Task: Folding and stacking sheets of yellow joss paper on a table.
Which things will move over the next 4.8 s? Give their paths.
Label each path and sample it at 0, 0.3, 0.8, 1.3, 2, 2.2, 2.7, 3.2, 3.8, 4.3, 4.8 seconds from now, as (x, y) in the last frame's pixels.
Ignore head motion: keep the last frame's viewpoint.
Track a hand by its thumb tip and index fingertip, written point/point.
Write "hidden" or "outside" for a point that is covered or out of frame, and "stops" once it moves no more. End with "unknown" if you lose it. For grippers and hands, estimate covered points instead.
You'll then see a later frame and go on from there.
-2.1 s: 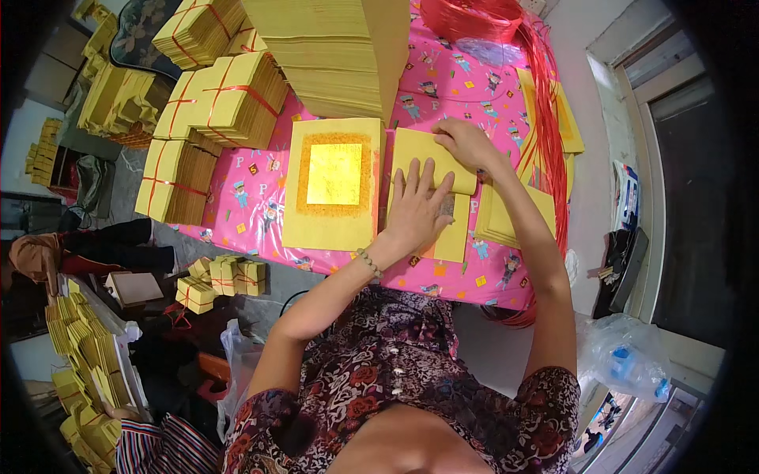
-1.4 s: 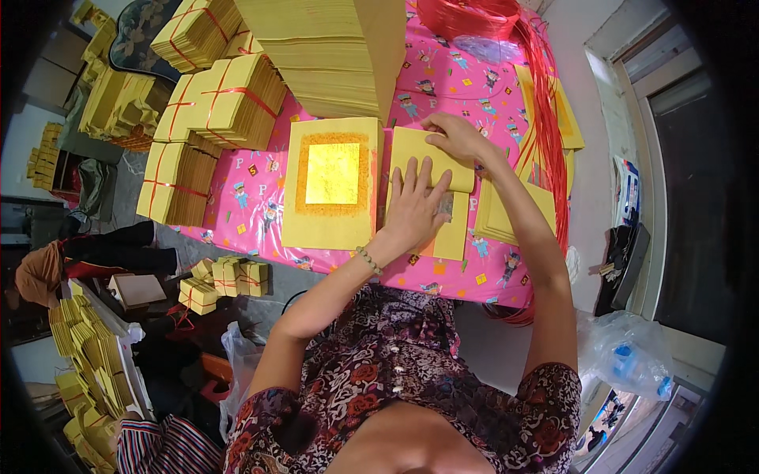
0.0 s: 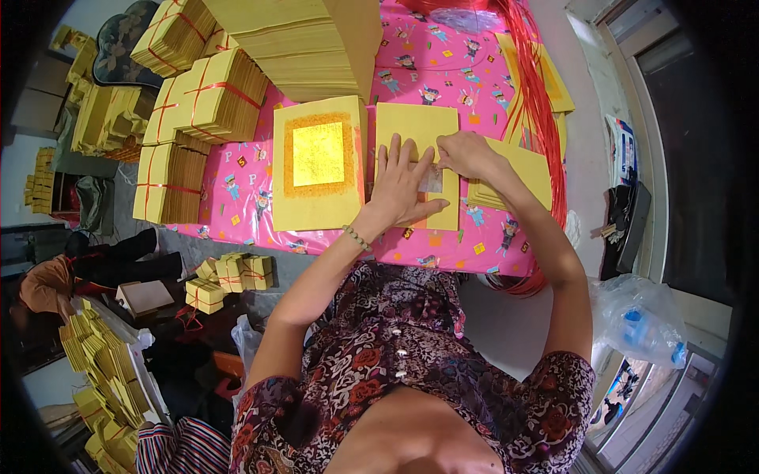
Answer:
yellow joss paper sheet with silver foil: (417, 133) (416, 132) (415, 132) (414, 132) (414, 130) (414, 128) (415, 106) (513, 144) (509, 166) stops
left hand: (444, 203)/(430, 149) (438, 204)/(419, 152) (432, 203)/(414, 154) (427, 202)/(401, 155) (419, 188)/(398, 158) (413, 171)/(393, 146) (401, 105)/(368, 87) (483, 148)/(475, 117) (481, 172)/(473, 148) (480, 177)/(467, 144) (449, 190)/(444, 159)
right hand: (442, 161)/(448, 154) (438, 161)/(450, 154) (426, 161)/(448, 148) (440, 166)/(450, 152) (431, 161)/(442, 142) (439, 156)/(442, 143) (453, 129)/(457, 120) (544, 157)/(550, 143) (536, 179)/(545, 167) (536, 187)/(550, 170) (538, 175)/(548, 159)

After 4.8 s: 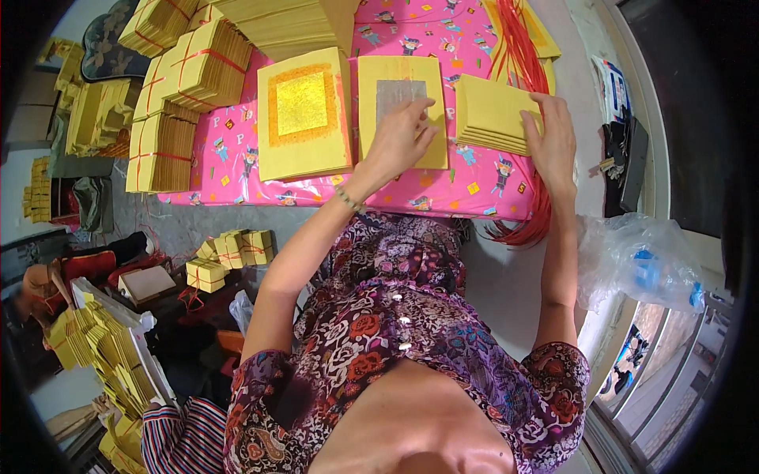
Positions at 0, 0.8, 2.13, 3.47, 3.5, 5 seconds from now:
yellow joss paper sheet with silver foil: (400, 107) (401, 108) (401, 107) (401, 80) stops
left hand: (437, 132)/(430, 103) (390, 168)/(391, 154) (394, 164)/(392, 157) (429, 136)/(421, 88) (429, 136)/(421, 88) (427, 134)/(420, 95)
right hand: (528, 114)/(537, 97) (431, 165)/(429, 147) unknown

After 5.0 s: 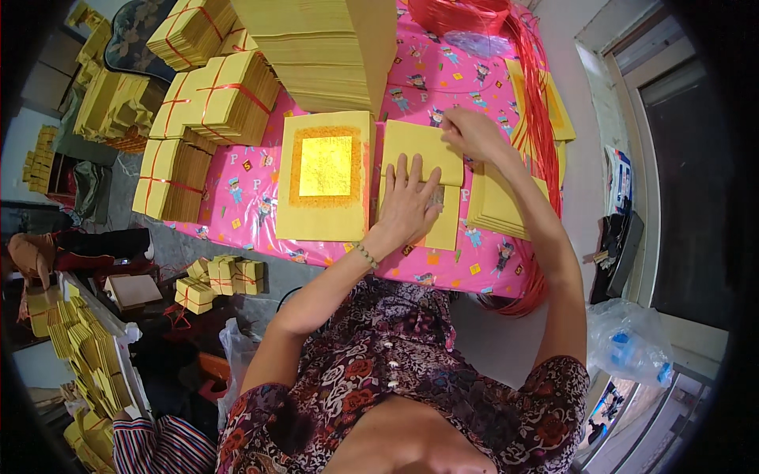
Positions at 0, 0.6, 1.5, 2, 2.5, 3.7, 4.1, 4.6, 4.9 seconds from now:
yellow joss paper sheet with silver foil: (425, 152) (423, 153) (421, 155) (421, 156) (422, 154) (522, 173) (515, 192) stops
left hand: (438, 207)/(437, 168) (440, 215)/(437, 170) (430, 210)/(405, 167) (435, 214)/(412, 169) (429, 203)/(411, 162) (494, 174)/(488, 151) (487, 191)/(480, 172) (484, 194)/(477, 170) (491, 198)/(477, 166)
right hand: (442, 136)/(449, 126) (445, 183)/(452, 174) (427, 181)/(450, 167) (432, 186)/(451, 168) (436, 181)/(446, 161) (540, 185)/(550, 171) (533, 202)/(544, 191) stops

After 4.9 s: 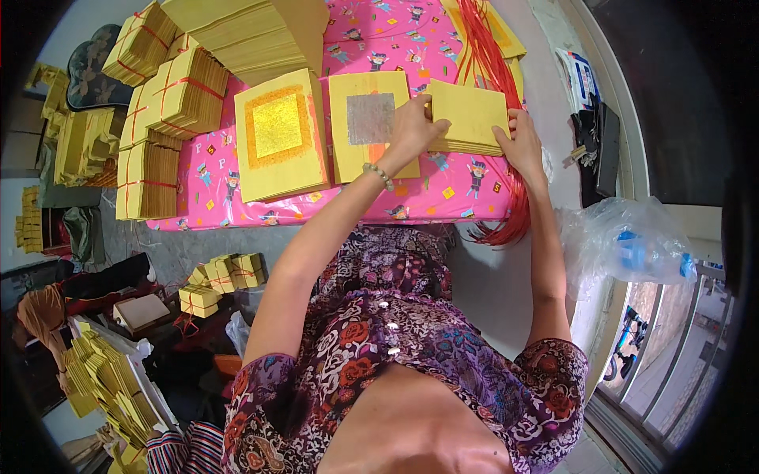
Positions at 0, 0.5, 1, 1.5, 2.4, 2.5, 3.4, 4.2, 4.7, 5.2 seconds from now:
yellow joss paper sheet with silver foil: (371, 121) (371, 121) (375, 121) (376, 120) (375, 119) (376, 120) (379, 97) stops
left hand: (451, 124)/(431, 98) (386, 161)/(383, 140) (369, 181)/(371, 168) (371, 179)/(369, 174) (370, 174)/(367, 169) (368, 174)/(366, 167) (402, 145)/(388, 100) (401, 140)/(388, 98) (409, 141)/(391, 103) (412, 149)/(389, 110)
right hand: (497, 126)/(511, 113) (469, 122)/(469, 106) (402, 176)/(401, 158) (405, 170)/(409, 163) (397, 171)/(402, 162) (394, 170)/(399, 160) (388, 80)/(391, 74) (371, 82)/(370, 76) (371, 82)/(369, 74) (369, 78)/(368, 68)

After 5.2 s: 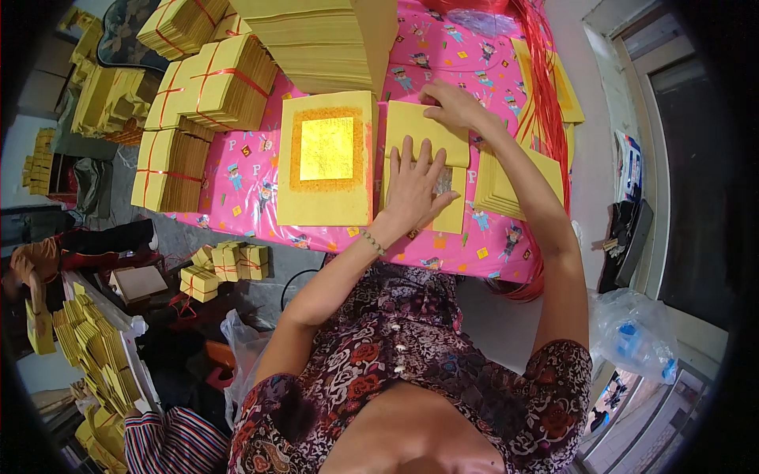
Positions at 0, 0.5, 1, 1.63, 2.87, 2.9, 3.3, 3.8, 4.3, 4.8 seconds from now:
yellow joss paper sheet with silver foil: (427, 133) (427, 132) (426, 131) (425, 132) (424, 121) (425, 120) (439, 94) (535, 137) (517, 164) (516, 169)
left hand: (455, 196)/(441, 150) (458, 202)/(442, 150) (453, 196)/(435, 148) (443, 198)/(422, 151) (437, 160)/(399, 118) (437, 152)/(396, 110) (407, 73)/(409, 75) (505, 136)/(501, 111) (490, 166)/(481, 150) (492, 175)/(482, 155)
right hand: (426, 109)/(426, 97) (453, 165)/(461, 158) (451, 167)/(459, 159) (431, 162)/(454, 147) (447, 153)/(449, 135) (447, 149)/(450, 134) (478, 125)/(486, 119) (559, 160)/(567, 149) (538, 180)/(552, 171) (537, 186)/(560, 173)

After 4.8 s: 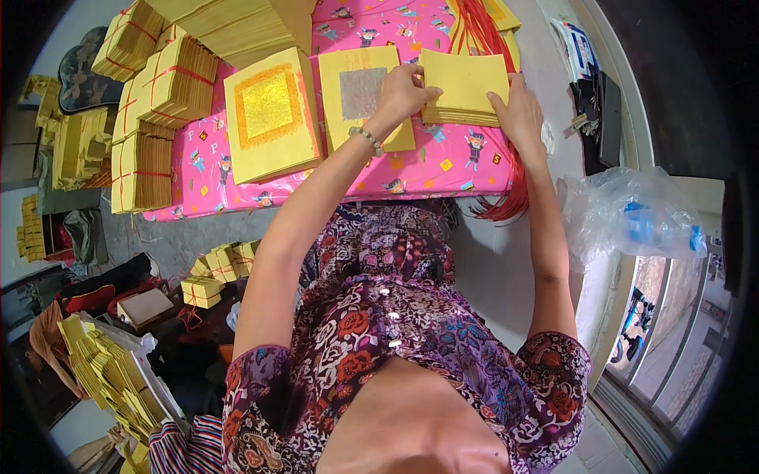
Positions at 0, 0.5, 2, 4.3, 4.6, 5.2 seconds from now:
left hand: (439, 93)/(425, 80) (429, 83)/(413, 71) (422, 129)/(423, 109) (372, 153)/(363, 147) stops
right hand: (491, 96)/(511, 78) (468, 94)/(476, 77) (469, 92)/(475, 78) (404, 145)/(409, 137) stops

